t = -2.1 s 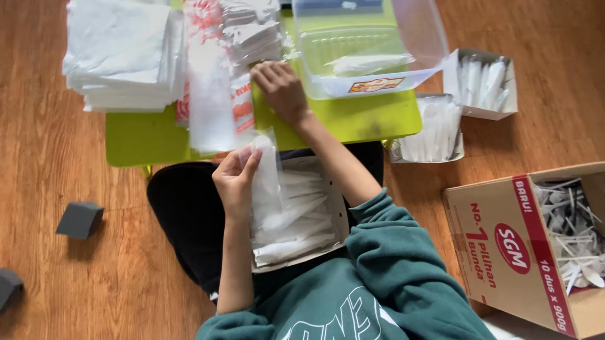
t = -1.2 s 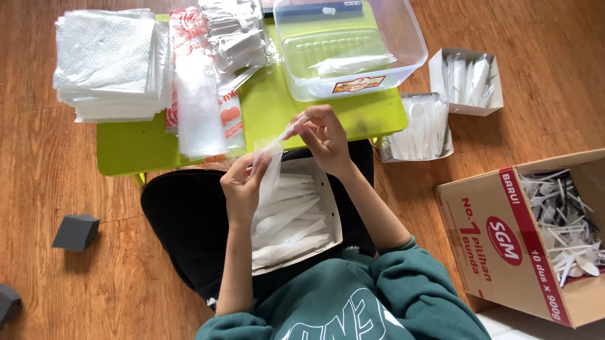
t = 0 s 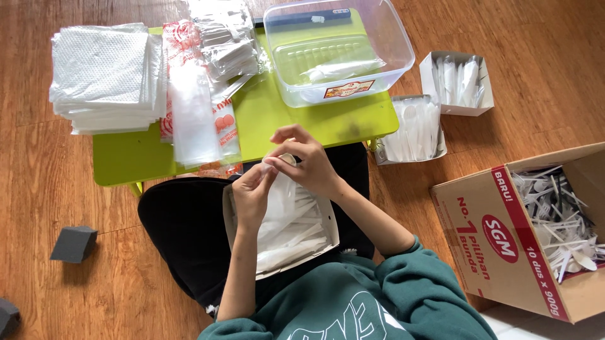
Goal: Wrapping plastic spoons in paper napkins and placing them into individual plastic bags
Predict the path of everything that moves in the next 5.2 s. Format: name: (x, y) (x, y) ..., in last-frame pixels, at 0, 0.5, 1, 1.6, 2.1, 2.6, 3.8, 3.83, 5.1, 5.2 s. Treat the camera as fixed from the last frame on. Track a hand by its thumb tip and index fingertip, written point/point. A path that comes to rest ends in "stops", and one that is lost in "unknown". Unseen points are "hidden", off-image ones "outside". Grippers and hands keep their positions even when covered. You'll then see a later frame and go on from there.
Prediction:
napkin-wrapped spoon in clear bag: (278, 189) (275, 181) (273, 178) (279, 182) (275, 201) (270, 219) (279, 226) (279, 226) (276, 230) (276, 230)
left hand: (277, 167)/(279, 172) (274, 163)/(271, 156) (267, 172)/(265, 171) (268, 182)/(262, 161) (248, 205)/(255, 178) (242, 227)/(243, 213) (261, 232)/(260, 219) (260, 231)/(260, 218) (252, 226)/(238, 210) (248, 226)/(238, 212)
right hand: (267, 159)/(271, 159) (269, 166)/(262, 153) (274, 187)/(277, 164) (283, 183)/(281, 175) (309, 173)/(312, 149) (300, 194)/(297, 176) (318, 212)/(307, 200) (319, 211)/(307, 198) (310, 211)/(297, 179) (313, 209)/(300, 179)

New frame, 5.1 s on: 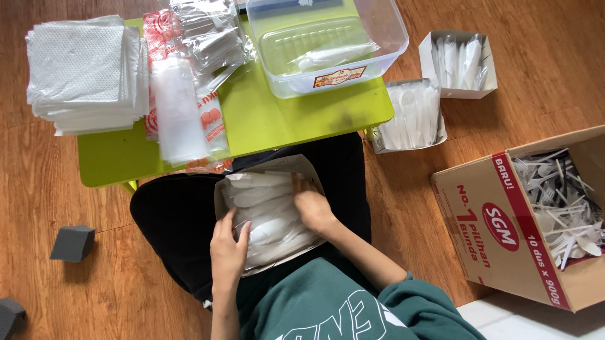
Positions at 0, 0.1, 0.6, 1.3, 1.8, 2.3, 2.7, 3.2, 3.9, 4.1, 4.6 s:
napkin-wrapped spoon in clear bag: (336, 56) (336, 56) (336, 56) (336, 56) (336, 56) (321, 62) (322, 63) (327, 54) (262, 58) (231, 124) (208, 160)
left hand: (248, 224)/(234, 208) (244, 224)/(234, 210) (241, 221)/(235, 208) (258, 190)/(252, 168) (304, 96)/(303, 66) (299, 95)/(299, 67) (297, 97)/(298, 69) (297, 95)/(297, 70) (278, 93)/(267, 72) (239, 105)/(250, 85) (206, 145)/(208, 129)
right hand: (309, 205)/(295, 173) (312, 203)/(298, 173) (304, 204)/(301, 192) (301, 171)/(300, 157) (329, 48)/(315, 32) (323, 66)/(313, 58) (322, 68)/(316, 62) (317, 59)/(316, 50) (279, 69)/(281, 43) (252, 115)/(254, 96) (230, 139)/(227, 136)

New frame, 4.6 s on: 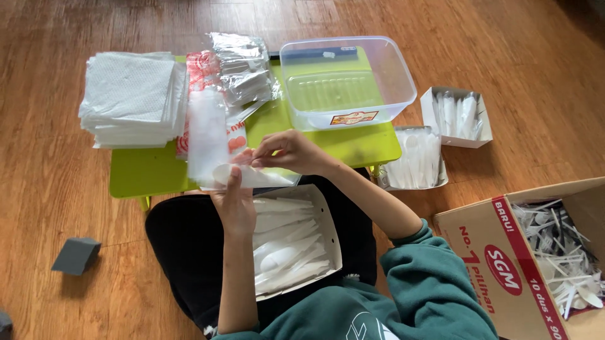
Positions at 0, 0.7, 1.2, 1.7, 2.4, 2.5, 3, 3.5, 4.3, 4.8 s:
napkin-wrapped spoon in clear bag: (253, 176) (213, 196) (224, 200) (230, 202) (234, 191) (236, 190) (254, 185) (263, 189) (267, 194) (274, 221)
thin white wrapped toothpick: (246, 112) (246, 112) (244, 110) (245, 105) (248, 144) (254, 151) (263, 168) hidden hidden hidden
left hand: (233, 167)/(236, 154) (196, 181)/(190, 165) (221, 183)/(212, 165) (231, 183)/(224, 165) (258, 183)/(247, 166) (265, 184)/(254, 167) (273, 184)/(265, 172) (284, 184)/(276, 179) (284, 191)/(277, 179) (254, 213)/(254, 203)
right hand: (255, 164)/(252, 161) (254, 138)/(248, 129) (245, 114)/(238, 113) (244, 107)/(240, 107) (265, 134)/(272, 128) (266, 141)/(268, 131) (264, 164)/(257, 165) (272, 182)/(282, 176) (276, 211)/(272, 174) (298, 225)/(295, 222)

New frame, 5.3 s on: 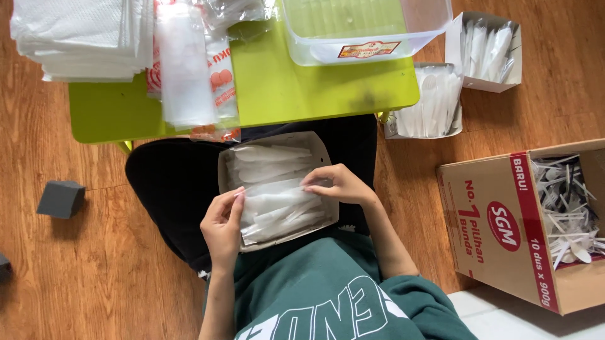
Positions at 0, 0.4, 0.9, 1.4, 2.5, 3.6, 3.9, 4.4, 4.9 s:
napkin-wrapped spoon in clear bag: (277, 196) (280, 184) (281, 188) (284, 186) (273, 181) hidden hidden hidden hidden
napkin-wrapped spoon in clear bag: hidden hidden hidden hidden hidden (376, 43) (376, 43) (369, 33) outside
left hand: (243, 196)/(242, 193) (247, 185)/(240, 175) (247, 182)/(238, 168) (264, 193)/(266, 186) (231, 179)/(240, 168) (331, 75)/(342, 55) (342, 53)/(344, 31) (340, 52)/(338, 34) (351, 42)/(348, 15)
right hand: (306, 191)/(302, 186) (315, 171)/(311, 165) (317, 169)/(313, 157) (312, 174)/(305, 168) (298, 166)/(295, 158) (356, 12)/outside (352, 51)/(338, 30) (347, 52)/(345, 27) outside

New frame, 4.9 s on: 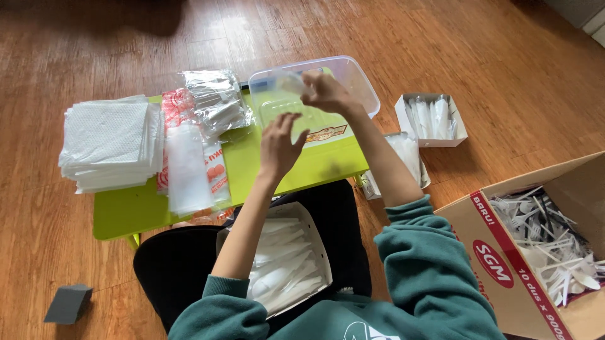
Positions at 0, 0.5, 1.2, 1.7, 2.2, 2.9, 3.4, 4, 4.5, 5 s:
napkin-wrapped spoon in clear bag: (304, 89) (212, 181) (187, 224) (152, 229) (169, 220) (184, 215) (189, 212) (204, 209) (185, 210) (196, 211)
thin white wrapped toothpick: hidden hidden hidden hidden (228, 143) (231, 143) (241, 173) (241, 190) hidden hidden
left hand: (307, 131)/(301, 116) (235, 172)/(228, 164) (208, 201)/(208, 203) (220, 203)/(213, 203) (232, 202)/(225, 204) (239, 201)/(231, 204) (246, 200)/(235, 204) (254, 202)/(246, 199) (252, 203)/(243, 196) (231, 217)/(231, 204)
right hand: (305, 98)/(305, 87) (245, 185)/(244, 158) (233, 142)/(224, 135) (229, 133)/(224, 134) (231, 140)/(230, 142) (233, 140)/(235, 141) (236, 175)/(241, 160) (237, 185)/(239, 186) (239, 217)/(256, 198) (262, 236)/(254, 208)

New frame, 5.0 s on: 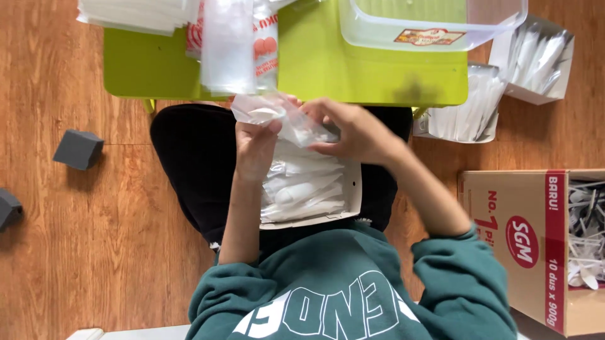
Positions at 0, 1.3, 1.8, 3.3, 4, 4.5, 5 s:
shallow paper tray of wrapped spoons: (305, 176) (305, 176) (305, 176) (390, 184) (464, 195) (494, 186) outside
napkin-wrapped spoon in clear bag: (282, 120) (296, 135) (295, 133) hidden hidden hidden hidden
large SGM cardboard box of spoons: (541, 247) (541, 247) (541, 247) (541, 247) (541, 247) (585, 253) (521, 260)
left hand: (280, 120)/(281, 101) (289, 143)/(281, 126) (282, 142)/(266, 121) (367, 171)/(356, 126) (471, 159)/(455, 136) (480, 126)/(466, 113) outside
right hand: (307, 152)/(307, 115) (317, 145)/(311, 126) (321, 142)/(323, 129) (450, 176)/(456, 162) (524, 218)/(522, 215) (539, 223)/(542, 243) (465, 229)/(473, 241)

